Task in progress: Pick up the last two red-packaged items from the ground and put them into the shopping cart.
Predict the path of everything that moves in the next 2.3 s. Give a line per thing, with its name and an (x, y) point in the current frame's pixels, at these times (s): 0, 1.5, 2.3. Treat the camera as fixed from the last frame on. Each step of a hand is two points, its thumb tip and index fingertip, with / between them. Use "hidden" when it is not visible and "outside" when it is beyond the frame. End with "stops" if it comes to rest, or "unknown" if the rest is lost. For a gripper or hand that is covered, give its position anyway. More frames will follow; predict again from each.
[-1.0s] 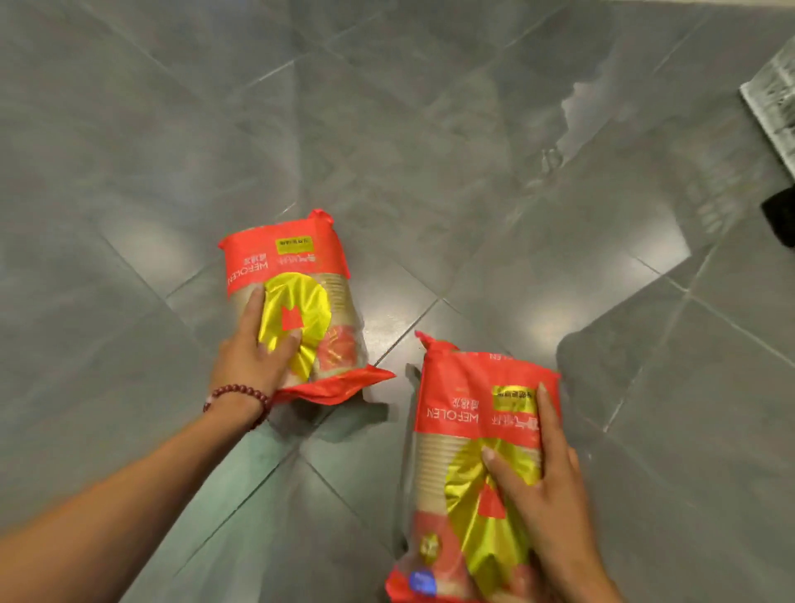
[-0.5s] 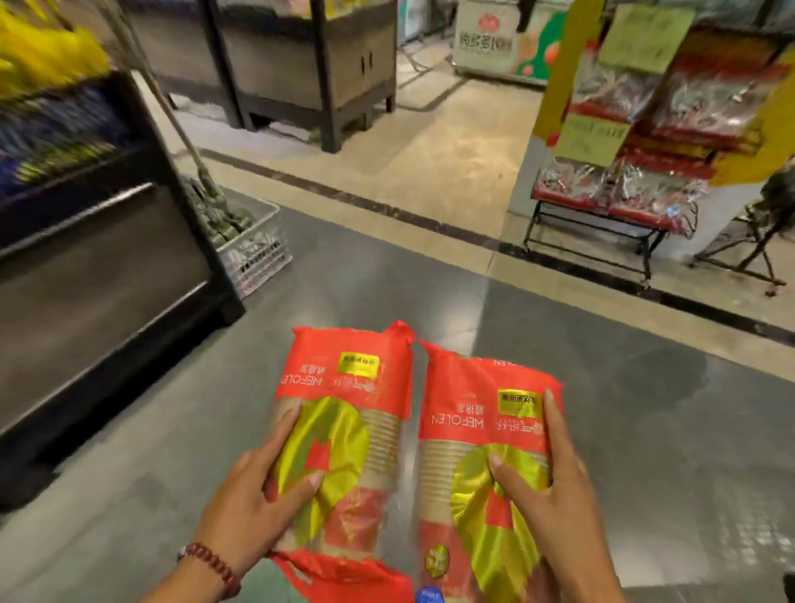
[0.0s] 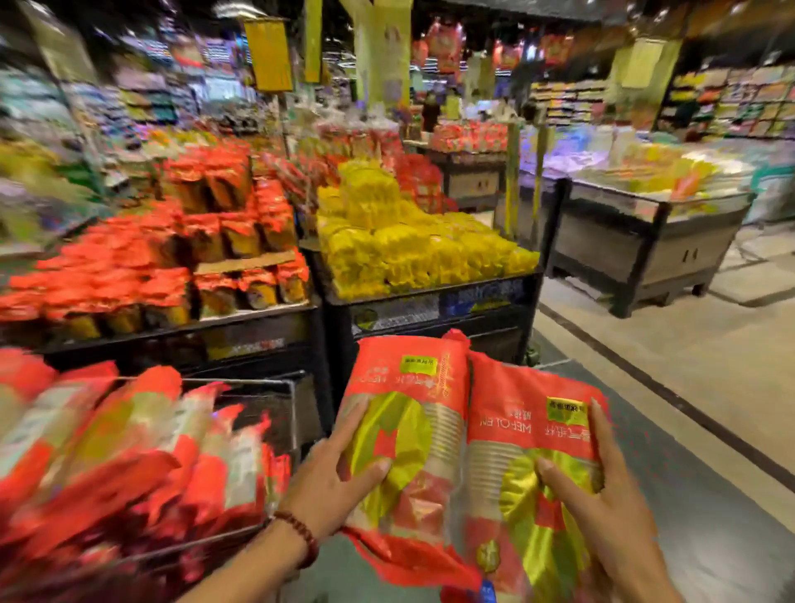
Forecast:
red and gold paper cup pack: (404, 454) outside outside
red and gold paper cup pack: (532, 487) outside outside
left hand: (388, 474)/(364, 399) outside outside
right hand: (529, 463)/(593, 396) outside outside

